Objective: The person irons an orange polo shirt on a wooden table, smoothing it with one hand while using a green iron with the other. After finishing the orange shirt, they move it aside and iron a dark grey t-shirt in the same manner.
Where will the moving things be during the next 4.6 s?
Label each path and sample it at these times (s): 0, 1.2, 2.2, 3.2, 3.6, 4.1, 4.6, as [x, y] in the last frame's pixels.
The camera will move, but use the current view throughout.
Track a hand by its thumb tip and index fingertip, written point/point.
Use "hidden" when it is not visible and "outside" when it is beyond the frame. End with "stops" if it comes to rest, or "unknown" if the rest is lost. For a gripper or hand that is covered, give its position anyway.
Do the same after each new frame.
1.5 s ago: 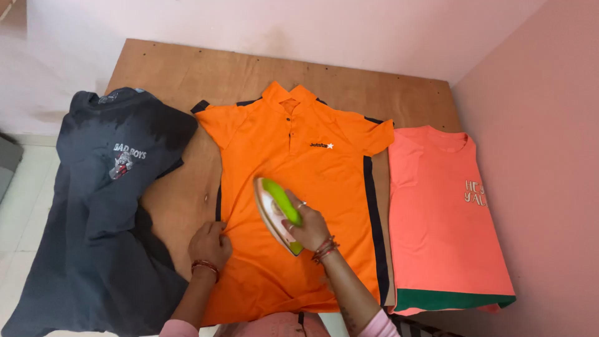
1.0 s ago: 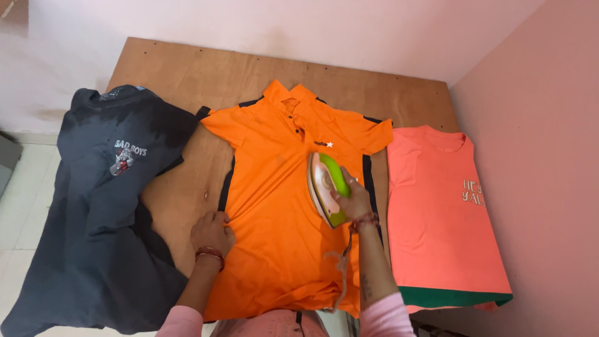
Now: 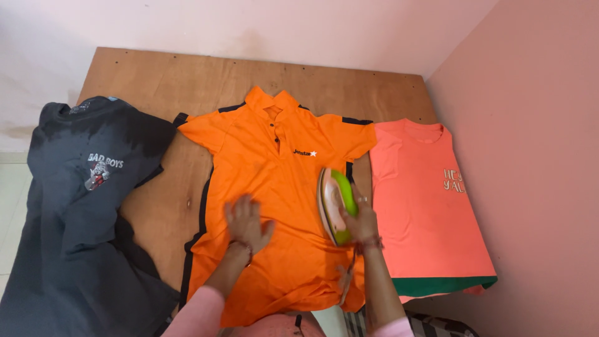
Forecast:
green and white iron: [338, 206] [300, 188] [322, 193] [304, 171] [347, 169] [312, 221] [329, 233]
orange polo shirt: [278, 199] [272, 212] stops
left hand: [271, 222]/[255, 202] [293, 254]/[285, 257] [301, 229]/[289, 192] [304, 232]/[282, 191] [303, 231]/[281, 190] [282, 180]/[264, 164] [251, 173]/[242, 163]
right hand: [341, 209]/[354, 185] [305, 190]/[314, 165] [324, 194]/[337, 173] [304, 171]/[316, 147] [349, 166]/[367, 153] [316, 226]/[325, 199] [332, 236]/[348, 208]

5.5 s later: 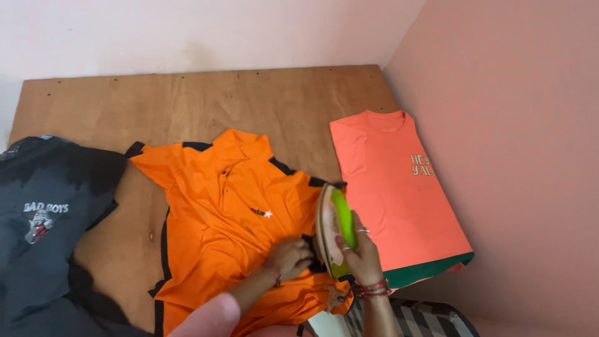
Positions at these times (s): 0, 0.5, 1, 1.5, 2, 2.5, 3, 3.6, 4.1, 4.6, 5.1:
green and white iron: [335, 230] [314, 202] [302, 208] [304, 214] [325, 260] [364, 258] [338, 251] [283, 189] [267, 207] [268, 222] [310, 206]
orange polo shirt: [243, 234] [236, 246] [219, 251] [219, 251] [235, 241] [240, 231] [244, 229] [244, 237] stops
left hand: [308, 264]/[308, 259] [311, 266]/[311, 257] outside outside/[371, 331] [284, 181]/[274, 163] [308, 186]/[298, 163] [326, 189]/[323, 175] [266, 273]/[246, 242] [264, 270]/[247, 248] [261, 266]/[245, 242] [259, 263]/[232, 237]
right hand: [339, 238]/[354, 213] [313, 199]/[323, 177] [301, 207]/[311, 184] [302, 211]/[311, 187] [327, 257]/[332, 229] [369, 263]/[380, 239] [342, 259]/[356, 228] [281, 184]/[292, 166] [265, 201]/[276, 179] [265, 219]/[274, 195] [309, 198]/[323, 179]

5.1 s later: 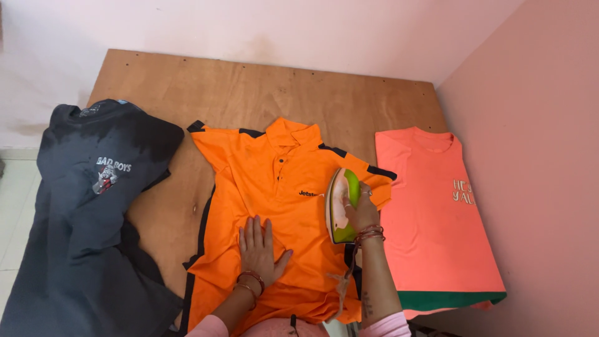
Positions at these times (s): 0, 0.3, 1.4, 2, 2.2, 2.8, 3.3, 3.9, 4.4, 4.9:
green and white iron: [343, 204] [342, 189] [340, 232] [343, 224] [342, 216] [310, 227] [306, 225] [305, 225] [284, 241] [255, 231]
orange polo shirt: [279, 223] [279, 223] [287, 231] [296, 233] [296, 233] [289, 238] [297, 239] [297, 234] stops
left hand: [288, 250]/[266, 221] [289, 262]/[276, 225] [302, 184]/[288, 169] [253, 169]/[233, 155] [271, 167]/[260, 164] [270, 247]/[260, 229] [298, 284]/[286, 279] [276, 211]/[268, 186] [256, 263]/[227, 229] [243, 218]/[219, 199]
right hand: [344, 196]/[360, 180] [340, 180]/[354, 167] [341, 226]/[355, 209] [342, 214]/[355, 198] [341, 205]/[356, 191] [308, 226]/[324, 200] [303, 220]/[316, 194] [301, 218]/[314, 192] [281, 238]/[282, 209] [248, 225]/[250, 198]

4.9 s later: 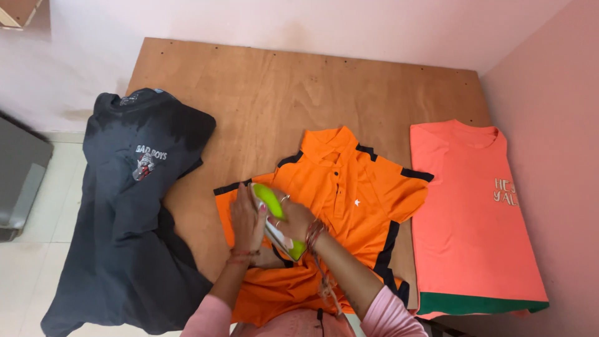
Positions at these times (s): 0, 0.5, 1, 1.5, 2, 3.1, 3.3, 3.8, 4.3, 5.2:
green and white iron: [277, 221] [321, 196] [342, 228] [354, 217] [357, 237] [383, 203] [355, 209] [373, 194] [334, 218] [413, 242]
orange polo shirt: [316, 225] [316, 225] [316, 225] [316, 225] [309, 235] [313, 237] [313, 236] [308, 240] [296, 245] [300, 236]
left hand: [265, 207]/[243, 187] [286, 213]/[256, 186] [269, 209]/[257, 185] [292, 207]/[289, 184] [312, 242]/[313, 236] [323, 229]/[318, 222] [328, 217]/[328, 193] [287, 227]/[283, 222] [288, 222]/[283, 215] [291, 206]/[279, 189]
right hand: [271, 215]/[273, 188] [314, 189]/[320, 172] [339, 225]/[352, 200] [353, 210]/[364, 190] [358, 228]/[363, 204] [386, 194]/[394, 182] [354, 200]/[359, 183] [376, 186]/[392, 172] [335, 215]/[343, 189] [413, 236]/[424, 218]

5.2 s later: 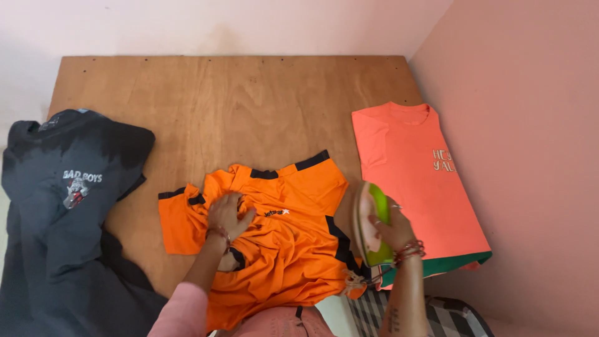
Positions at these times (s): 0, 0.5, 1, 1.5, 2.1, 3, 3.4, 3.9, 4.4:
green and white iron: [374, 224] [391, 235] [389, 236] [389, 236] [389, 236] [389, 236] [389, 236] [389, 240] [338, 231]
orange polo shirt: [267, 239] [269, 244] [273, 269] [274, 203] [277, 193] [275, 171] [275, 180] stops
left hand: [252, 210]/[238, 195] [228, 229]/[186, 213] [249, 255]/[238, 246] [236, 207]/[201, 184] [218, 200]/[199, 183] [254, 182]/[224, 155] [252, 186]/[218, 155] [298, 246]/[301, 236] [286, 274]/[291, 262]
right hand: [371, 218]/[379, 199] [360, 222]/[376, 192] [291, 247]/[284, 236] [320, 199]/[339, 168] [317, 196]/[330, 178] [299, 164]/[318, 144] [293, 225]/[306, 195] [394, 239]/[405, 224] [342, 230]/[348, 209]

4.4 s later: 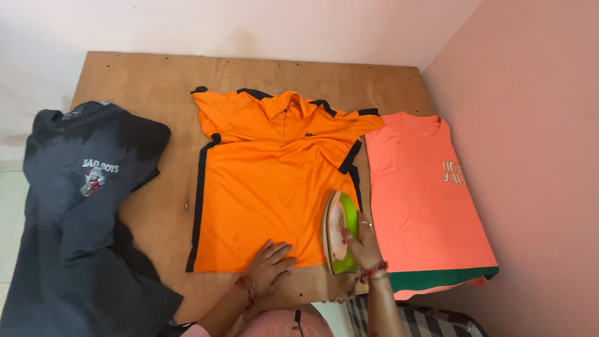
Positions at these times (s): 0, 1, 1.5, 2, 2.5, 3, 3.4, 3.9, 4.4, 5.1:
green and white iron: [341, 232] [346, 192] [332, 203] [332, 234] [325, 220] [289, 211] [318, 182] [319, 248] [316, 198] [313, 215]
orange polo shirt: [279, 181] [279, 181] [280, 177] [285, 179] [282, 204] [282, 203] [282, 203] [285, 208] [279, 225] [280, 210]
left hand: [287, 273]/[293, 261] [271, 266]/[243, 226] [298, 258]/[289, 213] [290, 249]/[292, 243] [286, 300]/[286, 295] [277, 242]/[271, 225] [282, 243]/[255, 207] [273, 258]/[271, 253] [287, 289]/[271, 291] [272, 154]/[264, 124]
right hand: [345, 230]/[352, 210] [345, 181]/[353, 176] [332, 193]/[341, 183] [328, 226]/[335, 212] [323, 211]/[331, 197] [282, 206]/[287, 192] [313, 172]/[320, 163] [314, 237]/[318, 227] [312, 187]/[322, 182] [307, 204]/[314, 195]

